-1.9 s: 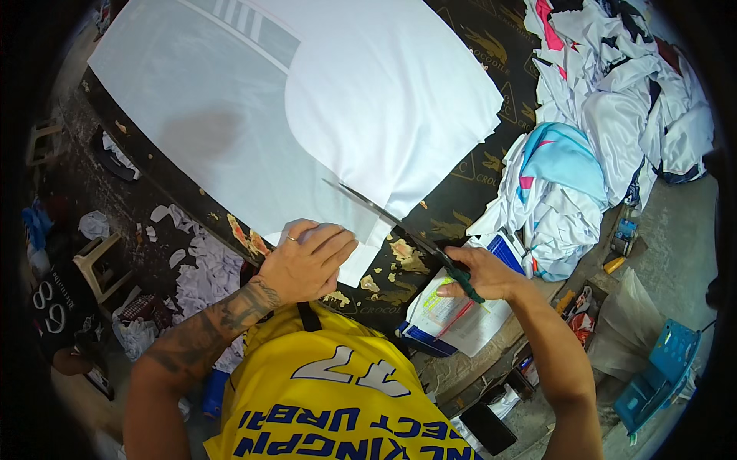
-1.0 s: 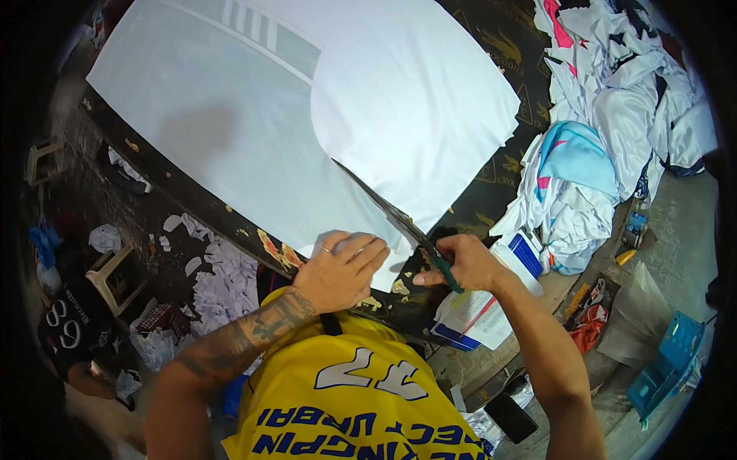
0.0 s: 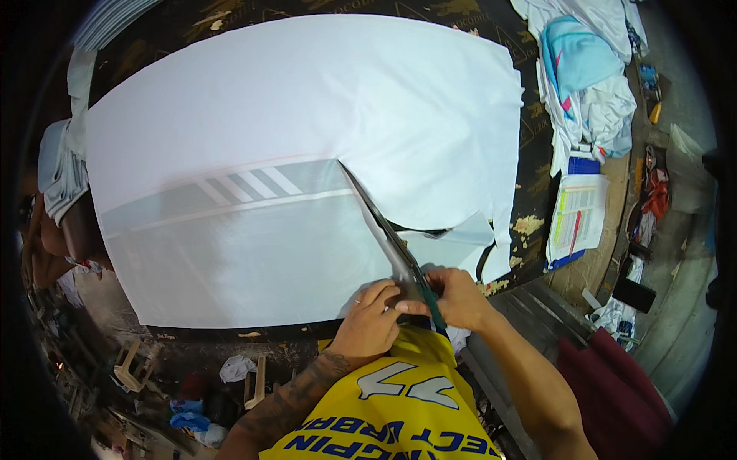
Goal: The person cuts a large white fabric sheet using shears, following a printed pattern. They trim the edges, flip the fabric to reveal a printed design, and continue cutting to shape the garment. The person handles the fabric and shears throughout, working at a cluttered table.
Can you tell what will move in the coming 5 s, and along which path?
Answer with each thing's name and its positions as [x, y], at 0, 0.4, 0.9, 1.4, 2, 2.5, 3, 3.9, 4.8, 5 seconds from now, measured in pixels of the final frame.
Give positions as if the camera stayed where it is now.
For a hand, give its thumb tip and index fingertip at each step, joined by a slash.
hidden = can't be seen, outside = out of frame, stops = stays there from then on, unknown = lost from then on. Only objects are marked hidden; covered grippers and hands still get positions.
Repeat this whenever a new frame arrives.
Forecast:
large green-handled shears: [398, 245] [428, 228] [410, 141] [332, 143] [262, 148] [192, 166] [141, 178] [434, 336] [365, 326] [377, 307]
white fabric with pale striped jersey print: [253, 236] [241, 238] [227, 260] [219, 259] [220, 246] [234, 239] [229, 238] [279, 273] [336, 254] [349, 253]
left hand: [391, 322]/[400, 306] [369, 266]/[372, 237] [360, 230]/[350, 195] [370, 229]/[356, 193] [379, 227]/[364, 193] [395, 238]/[378, 197] [382, 228]/[372, 192] [509, 273]/[526, 251] [391, 283]/[390, 275] [385, 268]/[394, 250]
right hand: [397, 307]/[428, 293] [442, 287]/[468, 288] [455, 183]/[478, 148] [372, 189]/[417, 147] [301, 187]/[331, 148] [215, 203]/[236, 157] [158, 209]/[176, 165] [412, 359]/[417, 368] [335, 355]/[338, 347] [342, 334]/[341, 331]

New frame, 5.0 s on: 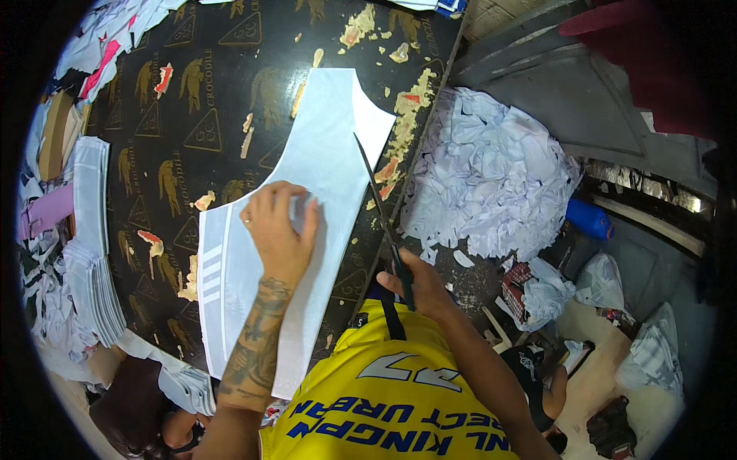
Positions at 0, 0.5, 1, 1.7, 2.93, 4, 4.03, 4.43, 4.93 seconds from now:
large green-handled shears: [386, 227] [382, 233] [362, 203] [399, 151] [384, 94] [471, 78] [472, 81] [472, 76] [466, 91]
white fabric with pale striped jersey print: [282, 236] [292, 249] [299, 228] [273, 235] [255, 259] [263, 276] [263, 276] [255, 274] [263, 268]
left hand: [322, 208]/[308, 192] [314, 212]/[294, 189] [314, 215]/[292, 193] [315, 198]/[301, 182] [220, 299]/[194, 325] [329, 314]/[319, 323] [340, 289]/[327, 296] [360, 165]/[344, 162] [395, 190]/[373, 184]
right hand: [375, 278]/[390, 273] [362, 277]/[380, 279] [337, 254]/[361, 267] [384, 181]/[405, 203] [421, 126]/[449, 123] [517, 89]/[513, 75] [518, 90]/[514, 75] [519, 92]/[508, 75] [518, 103]/[507, 85]

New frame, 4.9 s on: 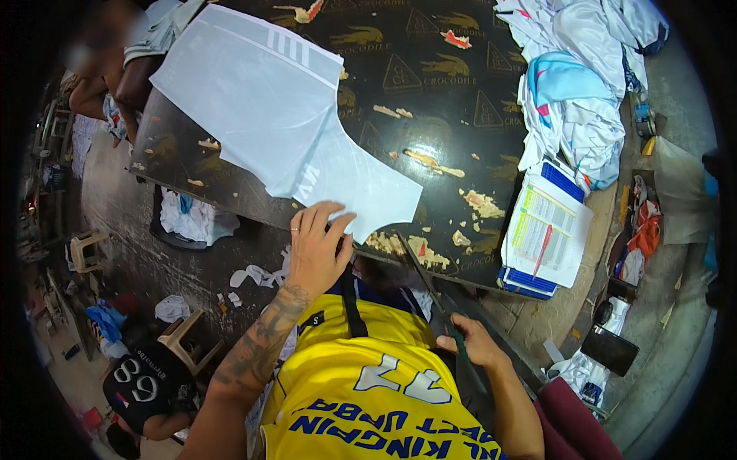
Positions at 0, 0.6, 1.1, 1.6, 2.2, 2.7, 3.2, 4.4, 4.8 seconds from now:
large green-handled shears: [435, 297] [399, 270] [394, 266] [386, 243] [380, 223] [470, 243] [441, 219] [353, 182] [342, 183]
white fabric with pale striped jersey print: [276, 121] [280, 125] [287, 126] [286, 122] [282, 119] [277, 121] [286, 125] [256, 90] [256, 90]
left hand: [345, 241]/[350, 221] [343, 240]/[349, 229] [340, 242]/[349, 229] [340, 244]/[349, 232] [340, 243]/[349, 231] [389, 248]/[395, 209] [383, 248]/[392, 213] [331, 173]/[336, 167] [305, 163]/[316, 159]
right hand: [434, 341]/[447, 332] [392, 318]/[407, 308] [383, 316]/[406, 323] [372, 296]/[399, 309] [365, 273]/[390, 286] [484, 283]/[499, 277] [446, 258]/[465, 254] [335, 230]/[362, 250] [317, 230]/[341, 252]

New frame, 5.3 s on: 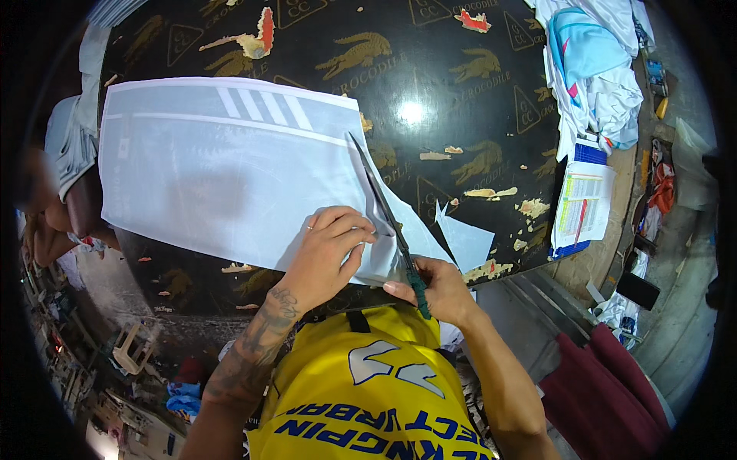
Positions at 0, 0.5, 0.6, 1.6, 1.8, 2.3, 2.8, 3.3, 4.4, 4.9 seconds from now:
large green-handled shears: [398, 233] [382, 211] [382, 208] [572, 189] [579, 204] stops
white fabric with pale striped jersey print: [244, 175] [242, 173] [242, 172] [276, 194] [280, 198] [318, 283] [270, 202] [249, 219] [251, 185] [219, 241]
small pale fabric piece: [465, 242] [465, 242] [465, 242] [465, 242] [465, 242] [456, 233] [460, 232] [476, 241] [225, 197] hidden
left hand: [357, 249]/[369, 242] [356, 257]/[365, 248] [356, 258]/[365, 249] [497, 215]/[495, 204] [419, 197]/[410, 190] [451, 290]/[452, 280] [338, 228]/[324, 226] [432, 267]/[410, 228] [420, 274]/[412, 265] [190, 254]/[184, 252]
right hand: [382, 286]/[409, 291] [365, 271]/[390, 275] [363, 267]/[389, 271] [558, 225]/[567, 221] [549, 228]/[558, 221] [443, 208]/[441, 193] [477, 246]/[476, 237] [453, 224]/[460, 217] [475, 228]/[479, 217] [128, 173]/[154, 144]

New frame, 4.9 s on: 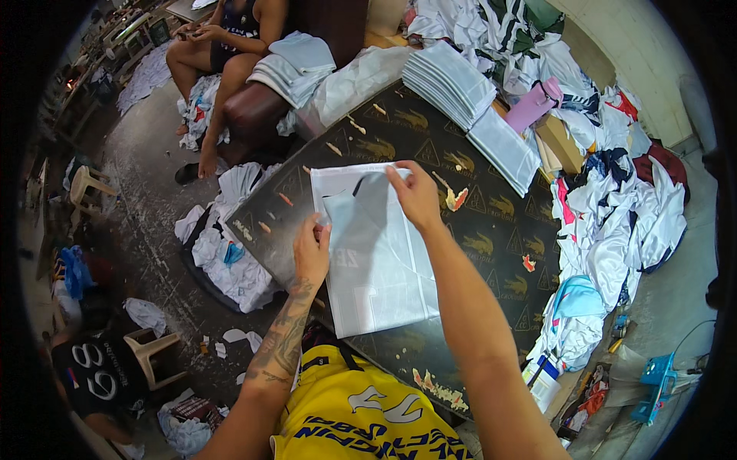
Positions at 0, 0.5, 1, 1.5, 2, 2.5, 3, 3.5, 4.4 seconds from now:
white fabric with pale striped jersey print: [374, 253] [369, 250] [357, 231] [406, 152] [452, 80] [456, 72] stops
white sheet with navy jersey print: hidden hidden hidden hidden hidden [614, 253] [615, 267] [562, 309] [412, 255]
left hand: [327, 236]/[320, 231] [338, 330]/[332, 325] [312, 221]/[296, 213] [374, 127]/[370, 119] [425, 54]/[420, 48] [458, 97]/[456, 85] [419, 227]/[428, 200] [440, 286]/[460, 270] [260, 279]/[256, 244]
right hand: [390, 177]/[399, 183] [433, 291]/[434, 296] [409, 225]/[421, 220] [452, 175]/[459, 173] [479, 104]/[485, 112] [509, 267]/[514, 270] [592, 278]/[593, 279] [507, 363]/[532, 344] [448, 365]/[473, 331]

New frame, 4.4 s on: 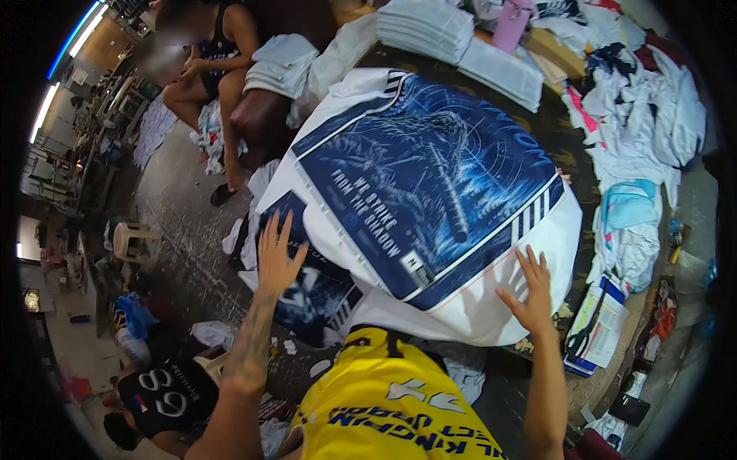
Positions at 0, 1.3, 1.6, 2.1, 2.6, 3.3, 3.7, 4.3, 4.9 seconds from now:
large green-handled shears: [591, 322] [592, 317] [588, 338] [483, 345] [472, 295] [434, 203] [405, 138] [372, 86] [546, 213]
white sheet with navy jersey print: [432, 190] [481, 178] [492, 181] [493, 185] [488, 184] [478, 177] [487, 182] [478, 181] [478, 181]
navy CORPUZ jersey panel: [309, 276] [338, 204] [337, 206] [346, 207] [346, 208] [343, 211] [341, 235] [336, 199] [351, 229]
left hand: [299, 256]/[287, 224] [454, 361]/[475, 341] [458, 330]/[460, 327] [457, 334]/[458, 331] [454, 343]/[457, 336] [454, 332]/[455, 332] [462, 336]/[460, 345] [394, 195]/[391, 198] [363, 176]/[351, 156]
right hand: [503, 303]/[520, 260] [571, 347]/[584, 341] [564, 367]/[564, 365] [471, 380]/[479, 379] [461, 341]/[471, 346] [425, 254]/[447, 270] [398, 183]/[425, 209] [371, 102]/[393, 126] [529, 253]/[536, 269]

